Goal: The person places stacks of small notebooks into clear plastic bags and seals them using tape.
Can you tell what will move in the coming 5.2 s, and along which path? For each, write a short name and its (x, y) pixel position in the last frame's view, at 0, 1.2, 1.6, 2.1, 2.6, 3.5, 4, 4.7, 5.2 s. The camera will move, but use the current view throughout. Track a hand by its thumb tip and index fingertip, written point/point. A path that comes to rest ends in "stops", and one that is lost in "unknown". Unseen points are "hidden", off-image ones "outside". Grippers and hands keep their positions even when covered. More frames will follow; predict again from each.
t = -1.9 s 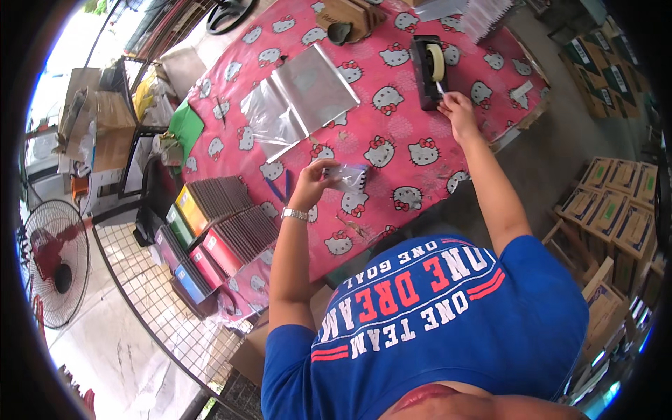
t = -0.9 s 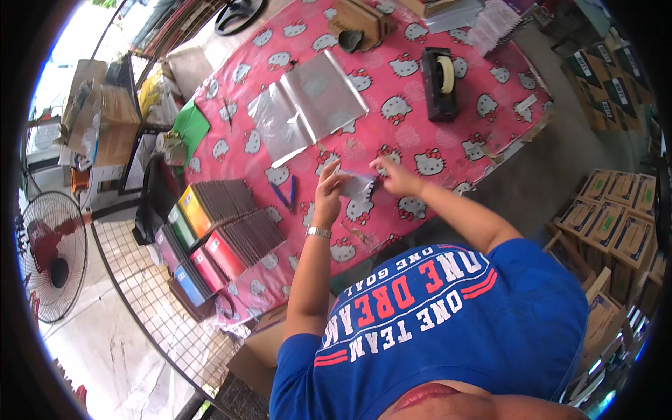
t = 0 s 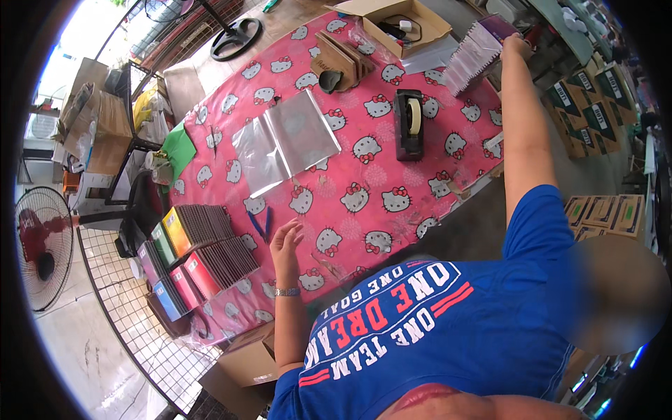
plastic-wrapped notebook pack: (499, 29) (468, 42) stops
stack of small notebooks with blue and purple covers: hidden (155, 256) (156, 253) (136, 275) (201, 308) (224, 332) (231, 334) (243, 304) (267, 279)
green spiral notebook: (164, 246) (164, 246) (171, 237) (176, 230) (172, 228) hidden hidden hidden hidden
pink spiral notebook: (185, 288) (185, 288) (185, 288) (185, 288) (185, 288) (185, 292) (188, 323) (235, 308) (256, 277)
blue spiral notebook: (167, 300) (167, 300) (167, 300) (167, 300) (167, 300) (167, 300) (167, 300) (239, 344) (285, 282)
left hand: (292, 229)/(296, 223) (144, 269)/(143, 268) (159, 260)/(152, 259) (138, 282)/(136, 276) (204, 316)/(199, 309) (218, 343)/(216, 326) (218, 346)/(223, 332) (231, 321)/(238, 302) (268, 285)/(277, 273)
right hand: (511, 29)/(519, 47) (175, 238)/(172, 231) (173, 229)/(170, 216) (170, 228)/(179, 211) (166, 212)/(168, 204) (196, 312)/(187, 290) (180, 321)/(167, 303) (211, 323)/(210, 325) (294, 284)/(279, 248)

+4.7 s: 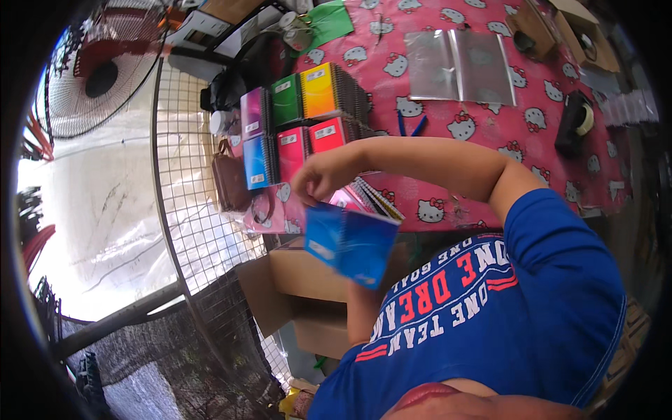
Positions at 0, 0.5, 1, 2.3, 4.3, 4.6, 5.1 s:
stack of small notebooks with blue and purple covers: (362, 199) (416, 184) (462, 209) (469, 155) (538, 147) (491, 160) (480, 157)
pink spiral notebook: (344, 199) (393, 176) (456, 211) hidden hidden hidden hidden
blue spiral notebook: (350, 244) (444, 196) (477, 173) hidden hidden hidden hidden
left hand: (332, 213)/(351, 195) (407, 191)/(415, 184) (437, 172)/(449, 168) (475, 175)/(459, 142) (470, 208)/(466, 199) (475, 219)/(474, 206) (469, 217)/(476, 208)
right hand: (320, 204)/(318, 206) (446, 203)/(448, 159) (491, 185)/(483, 175) (475, 170)/(487, 137) (547, 142)/(557, 140) (506, 146)/(505, 157) (494, 143)/(500, 157)

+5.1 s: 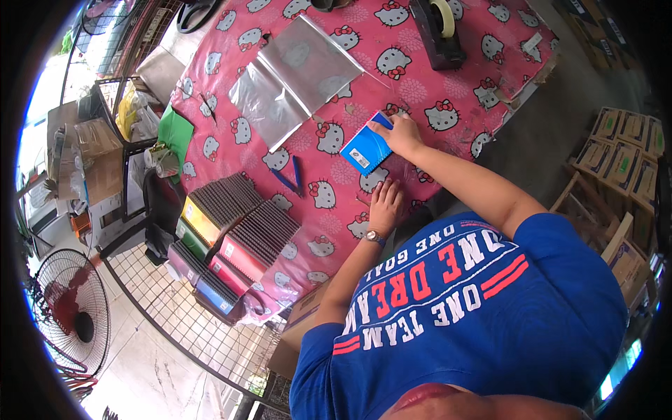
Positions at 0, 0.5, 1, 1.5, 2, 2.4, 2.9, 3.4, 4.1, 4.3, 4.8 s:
clear plastic bag: hidden hidden (324, 67) (334, 98) (379, 129) (376, 141) (379, 128) (371, 129) (367, 133) (364, 137) (352, 146)
left hand: (403, 200)/(402, 188) (377, 186)/(373, 181) (365, 155)/(357, 153) (363, 151)/(356, 152) (362, 154)/(329, 141) (337, 180)/(332, 178) (363, 153)/(356, 145) (360, 149)/(357, 149) (372, 157)/(355, 142) (361, 163)/(353, 143) (363, 165)/(360, 151)
right hand: (368, 125)/(389, 125) (387, 165)/(381, 133) (385, 127)/(383, 118) (345, 110)/(335, 104) (371, 140)/(367, 136) (373, 149)/(371, 147) (393, 109)/(389, 104) (372, 189)/(364, 150) (451, 53)/(449, 56) (441, 85)/(439, 85) (372, 154)/(373, 143)

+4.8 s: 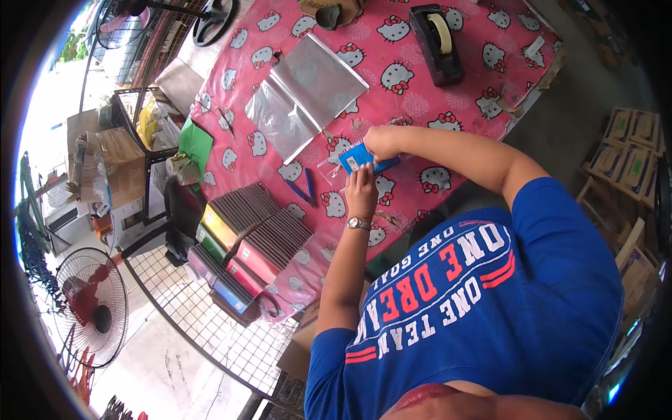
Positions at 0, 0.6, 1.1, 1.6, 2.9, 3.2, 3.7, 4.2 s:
stack of small notebooks with blue and purple covers: (365, 159) (371, 166) (381, 173) (383, 175) (379, 168) (382, 171) stops
clear plastic bag: (359, 159) (368, 169) (381, 174) stops
left hand: (372, 176)/(369, 162) (394, 184)/(383, 160) (356, 185)/(364, 154) (369, 171)/(370, 164) (373, 180)/(365, 162) (373, 178)/(372, 162) (376, 176)/(375, 162) (374, 186)/(371, 168)
right hand: (380, 166)/(381, 155) (377, 145)/(374, 138) (406, 161)/(384, 150) (388, 169)/(382, 164) (454, 66)/(454, 69) (434, 108)/(435, 106) (379, 163)/(376, 138) (385, 143)/(399, 135)

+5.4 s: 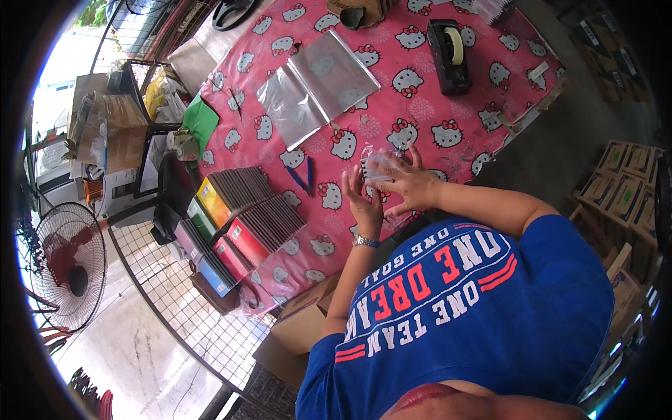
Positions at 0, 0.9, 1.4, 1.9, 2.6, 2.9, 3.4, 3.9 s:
stack of small notebooks with blue and purple covers: (379, 170) (371, 181) (372, 183) (378, 178) (378, 180) (371, 182) (366, 179) (372, 177)
clear plastic bag: (379, 168) (371, 181) (372, 183) (377, 177) (377, 179) (370, 180) (365, 178) (372, 177)
left hand: (375, 186)/(347, 170) (347, 188)/(338, 172) (355, 189)/(358, 170) (367, 178)/(364, 159) (362, 184)/(362, 175) (372, 204)/(372, 184) (368, 187)/(362, 188) (363, 182)/(360, 169)
right hand: (389, 213)/(371, 173) (385, 172)/(378, 159) (384, 173)/(364, 160) (378, 175)/(367, 163) (383, 174)/(375, 170) (395, 194)/(383, 183) (374, 178)/(380, 176) (462, 78)/(462, 80)

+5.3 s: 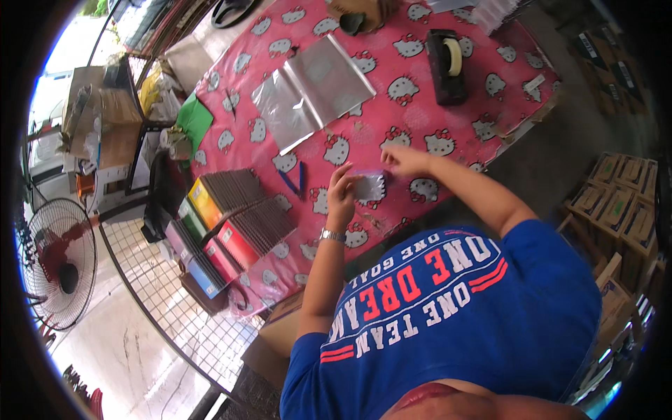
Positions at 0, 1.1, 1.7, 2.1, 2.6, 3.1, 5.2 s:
stack of small notebooks with blue and purple covers: (369, 186) (514, 41) (504, 37) hidden hidden hidden hidden
clear plastic bag: (369, 186) (514, 41) (504, 37) hidden hidden hidden hidden
stack of small notebooks with red and purple covers: hidden hidden hidden (183, 237) (188, 234) (180, 235) (264, 292)
left hand: (353, 187)/(360, 179) (363, 190)/(366, 186) (253, 226)/(256, 219) (175, 245)/(174, 246) (185, 236)/(183, 240) (187, 232)/(180, 234) (262, 302)/(262, 291)
right hand: (386, 182)/(380, 166) (503, 38)/(524, 45) (502, 45)/(521, 45) (218, 202)/(216, 198) (199, 211)/(197, 204) (193, 216)/(198, 196) (218, 250)/(215, 233)

